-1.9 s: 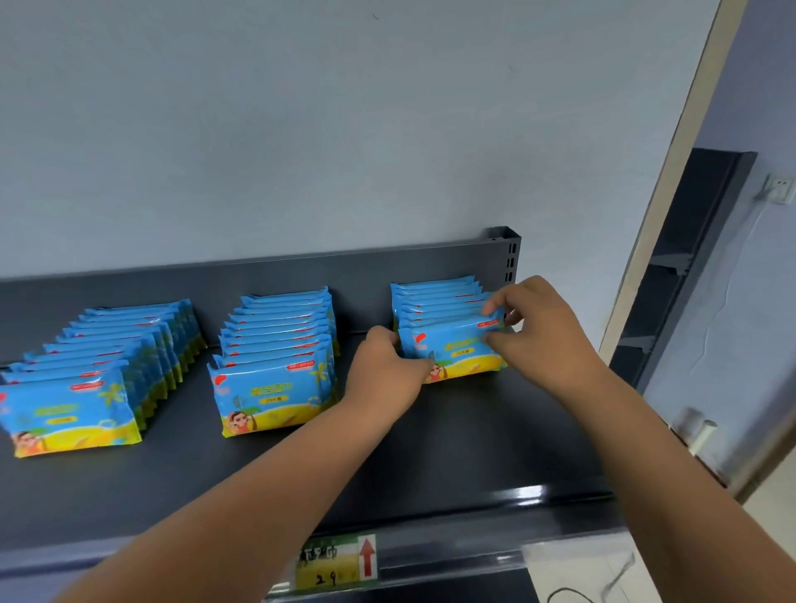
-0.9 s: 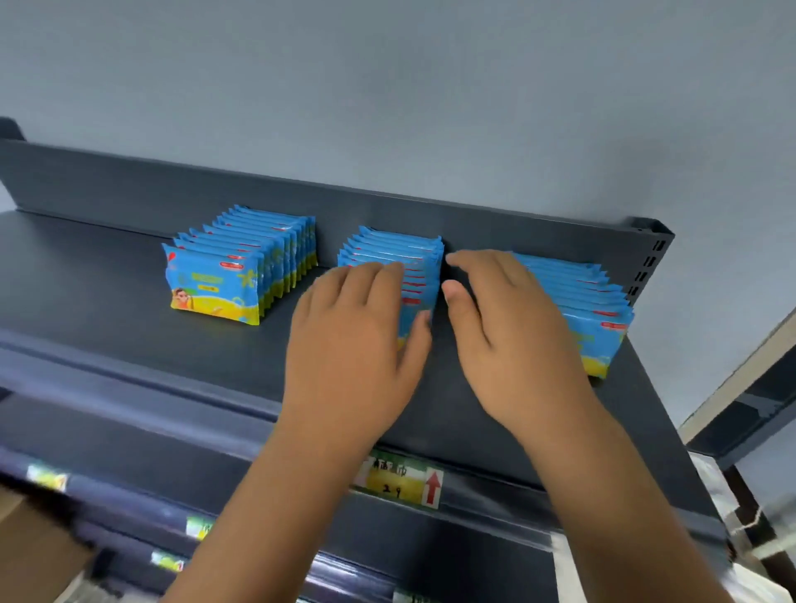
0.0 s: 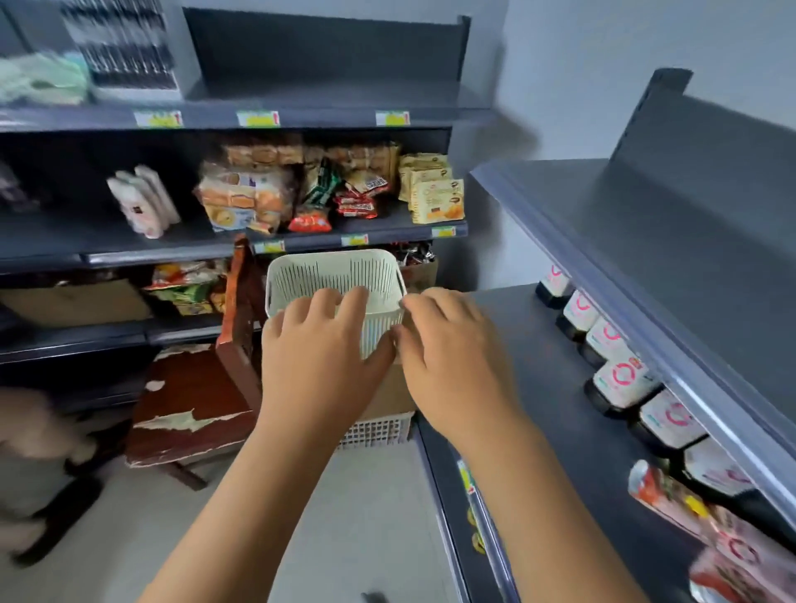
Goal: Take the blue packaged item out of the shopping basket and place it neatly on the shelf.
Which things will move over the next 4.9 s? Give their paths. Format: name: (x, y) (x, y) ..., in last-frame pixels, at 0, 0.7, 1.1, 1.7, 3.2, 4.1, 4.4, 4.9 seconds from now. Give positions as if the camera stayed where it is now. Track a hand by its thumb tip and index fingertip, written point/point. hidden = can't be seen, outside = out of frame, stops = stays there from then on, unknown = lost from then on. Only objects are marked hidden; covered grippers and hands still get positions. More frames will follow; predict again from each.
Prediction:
blue and yellow wipes pack: hidden (333, 324) (333, 324) (332, 334) (351, 227) outside hidden hidden
blue and yellow wipes pack: hidden (360, 320) (360, 320) (358, 333) (405, 257) hidden hidden hidden
left hand: (392, 328)/(359, 303) (331, 281)/(321, 277) (319, 287)/(313, 285) (324, 334)/(324, 328) (343, 239)/(346, 231) outside outside unknown
right hand: (405, 323)/(410, 312) (371, 258)/(366, 264) (357, 286)/(361, 295) (364, 331)/(368, 330) (423, 256)/(431, 245) unknown

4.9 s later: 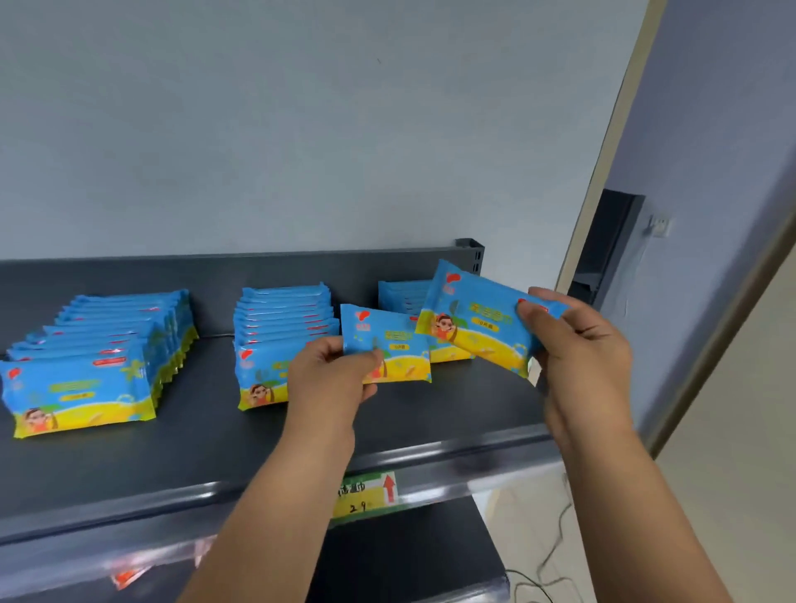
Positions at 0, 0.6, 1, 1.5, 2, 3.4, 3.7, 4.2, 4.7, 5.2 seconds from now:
blue and yellow wipes pack: (388, 346) (443, 351) (440, 361) (446, 320) (446, 320) hidden hidden hidden hidden hidden
blue and yellow wipes pack: (485, 320) (472, 306) (456, 333) (451, 350) stops
left hand: (380, 351)/(366, 342) (415, 346)/(410, 338) (410, 359)/(402, 352) (425, 345)/(406, 338) (428, 333)/(399, 309) unknown
right hand: (526, 307)/(529, 298) (507, 292)/(508, 282) (488, 313)/(486, 304) (474, 331)/(479, 300) (479, 323)/(493, 283) unknown

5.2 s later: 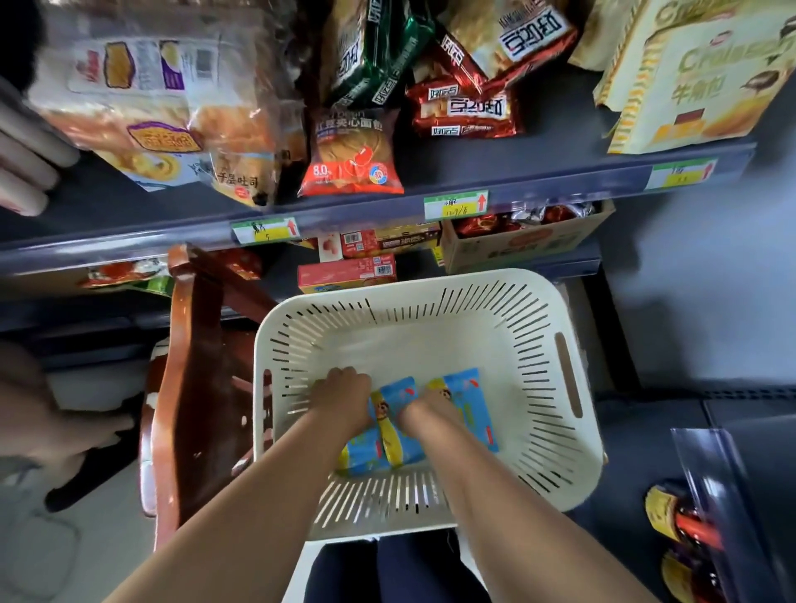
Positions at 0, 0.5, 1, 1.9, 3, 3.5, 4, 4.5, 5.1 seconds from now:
blue and yellow wipes pack: (361, 448) (357, 402) (472, 591) hidden hidden hidden hidden hidden hidden
blue and yellow wipes pack: (397, 421) (403, 376) (625, 506) hidden hidden hidden hidden hidden hidden
left hand: (364, 413)/(360, 389) (347, 386)/(344, 379) (436, 462)/(452, 460) unknown
right hand: (417, 412)/(427, 408) (430, 408)/(423, 376) (695, 593)/(711, 548) unknown

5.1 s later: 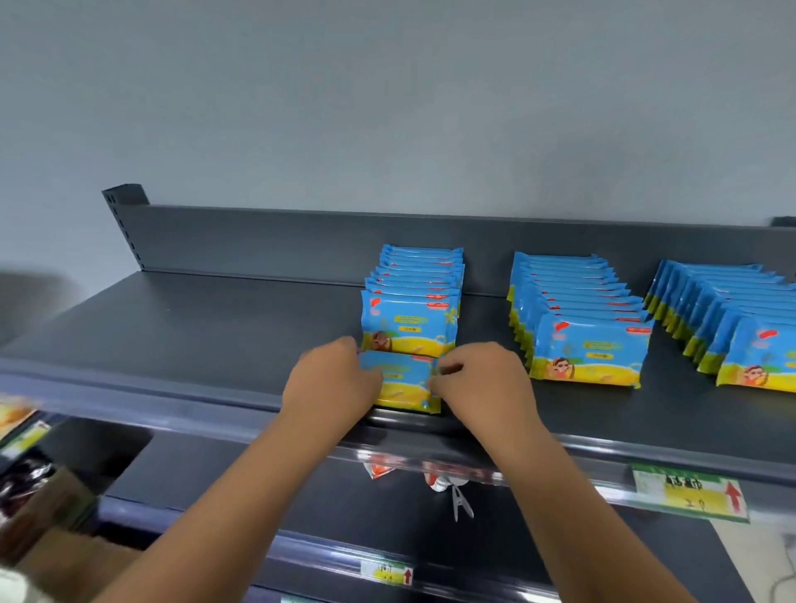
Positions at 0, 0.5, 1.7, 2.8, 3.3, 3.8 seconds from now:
blue and yellow wipes pack: (402, 380) (405, 332) hidden hidden hidden hidden
left hand: (368, 366)/(356, 365) (368, 345)/(383, 301) outside outside outside outside
right hand: (432, 383)/(443, 387) (443, 342)/(446, 305) outside outside unknown

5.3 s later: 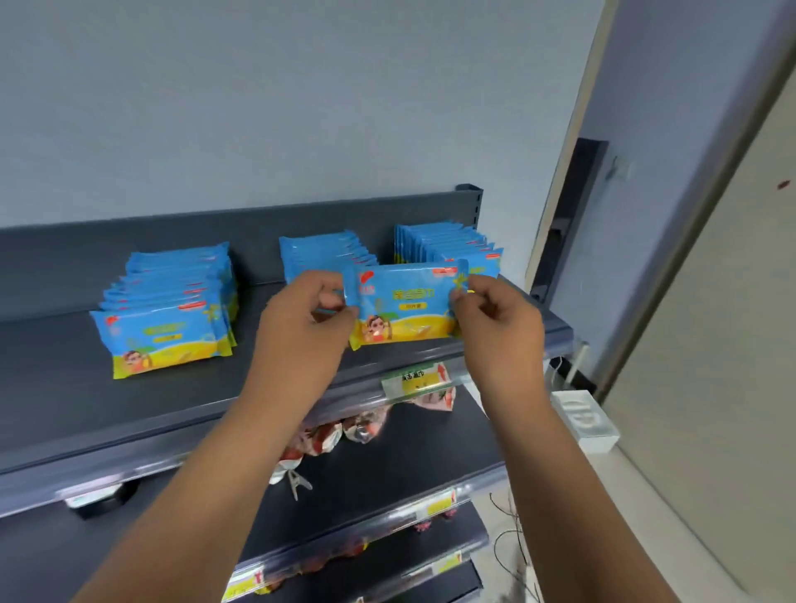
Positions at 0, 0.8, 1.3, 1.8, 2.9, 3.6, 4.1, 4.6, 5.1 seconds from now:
blue and yellow wipes pack: (405, 303) (468, 288) (463, 289) (492, 310) stops
left hand: (351, 312)/(362, 284) (443, 276)/(443, 275) (450, 278)/(434, 268) (405, 296)/(374, 301) (77, 276)/(132, 292) (98, 258)/(151, 266) (87, 258)/(144, 267) (78, 262)/(131, 266) (76, 261)/(147, 266)
right hand: (461, 295)/(456, 304) (517, 268)/(518, 274) (502, 271)/(514, 258) (421, 266)/(421, 261) (214, 259)/(221, 278) (213, 250)/(192, 263) (221, 252)/(199, 256) (213, 249)/(198, 261) (212, 253)/(193, 268)

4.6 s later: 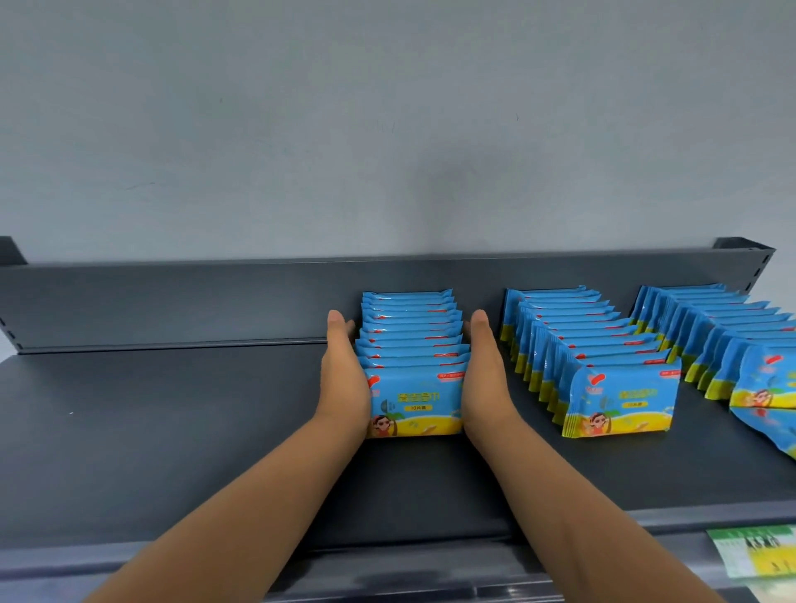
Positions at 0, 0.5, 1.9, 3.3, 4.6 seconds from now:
left hand: (340, 312)/(374, 316) (339, 311)/(394, 320) (554, 342)/(499, 355) (551, 327)/(579, 328) (532, 318)/(549, 320)
right hand: (471, 310)/(438, 318) (463, 313)/(430, 324) (595, 329)/(593, 321) (647, 315)/(605, 322) (663, 322)/(630, 319)

